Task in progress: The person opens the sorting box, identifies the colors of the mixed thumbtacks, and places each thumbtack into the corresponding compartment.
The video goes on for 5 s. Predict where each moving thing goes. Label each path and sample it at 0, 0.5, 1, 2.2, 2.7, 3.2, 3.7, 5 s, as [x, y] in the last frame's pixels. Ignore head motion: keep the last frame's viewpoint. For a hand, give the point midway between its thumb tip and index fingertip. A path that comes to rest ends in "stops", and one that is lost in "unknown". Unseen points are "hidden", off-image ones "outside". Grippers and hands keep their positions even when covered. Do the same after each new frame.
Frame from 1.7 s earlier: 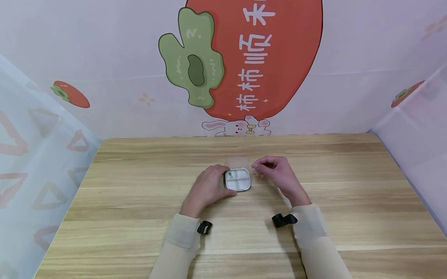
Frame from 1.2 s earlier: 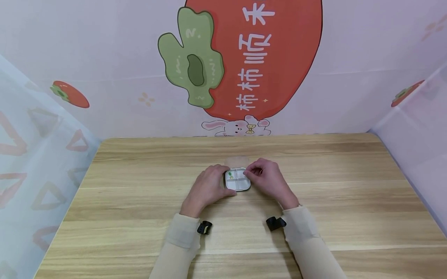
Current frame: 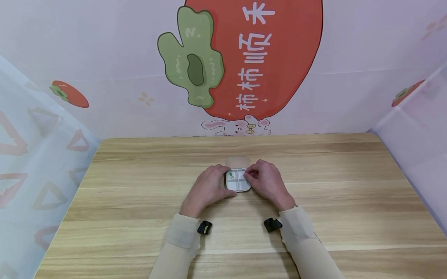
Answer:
right hand: [242, 176] [242, 176] [242, 176] [242, 175] [254, 172] [265, 169] [262, 173] [253, 172]

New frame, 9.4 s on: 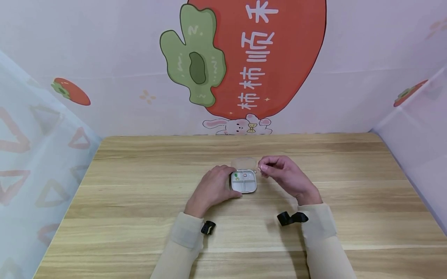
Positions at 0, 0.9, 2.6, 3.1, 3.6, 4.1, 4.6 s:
white thumbtack: [260, 164] [243, 179] [238, 186] stops
right hand: [258, 169] [241, 181] [236, 187] [262, 178] [266, 176] [261, 175] [261, 175]

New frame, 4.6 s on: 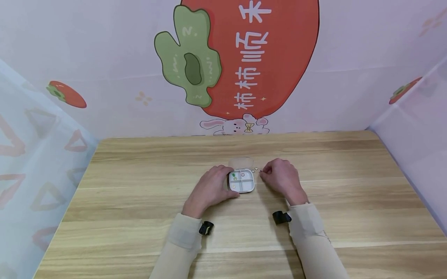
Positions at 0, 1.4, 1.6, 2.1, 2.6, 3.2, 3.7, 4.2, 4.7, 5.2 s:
pink thumbtack: [261, 173] [256, 171] [255, 171] [248, 177] [241, 182] [237, 183] [236, 185] stops
right hand: [258, 175] [254, 172] [253, 173] [246, 177] [239, 184] [234, 186] [233, 186] [232, 187] [238, 182] [251, 174]

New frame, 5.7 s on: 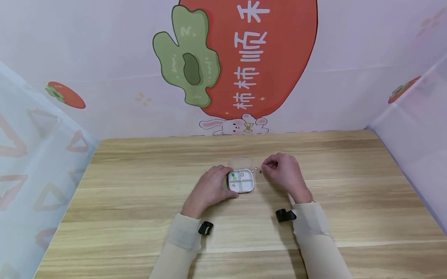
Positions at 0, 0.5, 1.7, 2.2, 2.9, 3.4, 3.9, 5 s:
dark red thumbtack: [261, 171] [260, 172] [258, 170] [258, 169] [259, 168] [257, 168] [257, 168] [253, 165]

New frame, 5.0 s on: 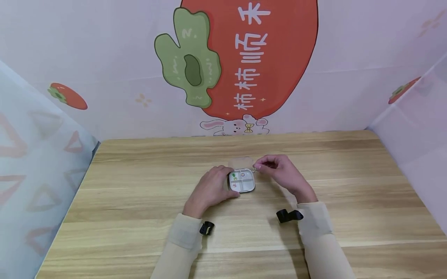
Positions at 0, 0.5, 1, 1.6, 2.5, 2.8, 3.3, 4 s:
dark red thumbtack: [254, 165] [255, 166] [254, 166] [252, 168] [247, 174] [246, 174] stops
right hand: [253, 167] [254, 167] [253, 168] [251, 169] [246, 176] [244, 176] stops

